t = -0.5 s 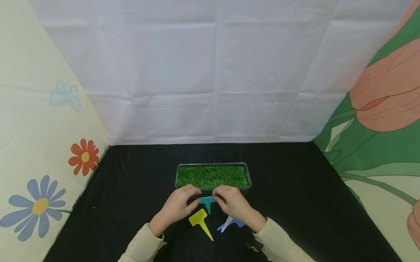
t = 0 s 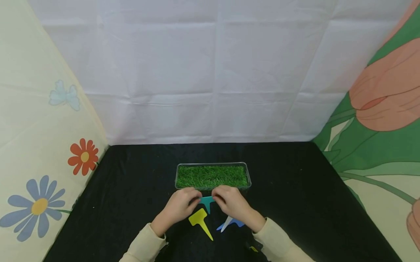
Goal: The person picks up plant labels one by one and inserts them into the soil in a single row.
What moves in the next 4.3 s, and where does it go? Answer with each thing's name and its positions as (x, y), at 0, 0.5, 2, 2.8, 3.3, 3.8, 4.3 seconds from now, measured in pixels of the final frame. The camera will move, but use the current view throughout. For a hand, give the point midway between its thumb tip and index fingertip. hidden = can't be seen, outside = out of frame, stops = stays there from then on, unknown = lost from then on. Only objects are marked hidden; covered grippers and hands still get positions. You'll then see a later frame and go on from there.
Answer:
teal plant label: (207, 203) (205, 202) (187, 170) (184, 171) stops
left hand: (210, 200) (207, 198) (188, 167) (187, 168) (188, 172) stops
right hand: (221, 198) (222, 200) (237, 207) stops

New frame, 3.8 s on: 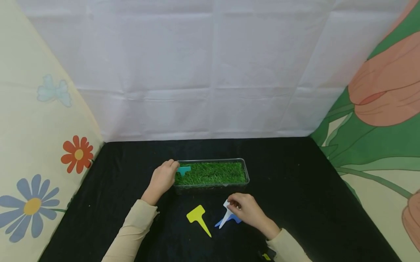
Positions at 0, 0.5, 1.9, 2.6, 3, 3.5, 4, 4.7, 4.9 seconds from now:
left hand: (186, 169) (186, 168) (172, 181) (171, 184) stops
right hand: (236, 205) (236, 205) (233, 204) (222, 206) (212, 212) stops

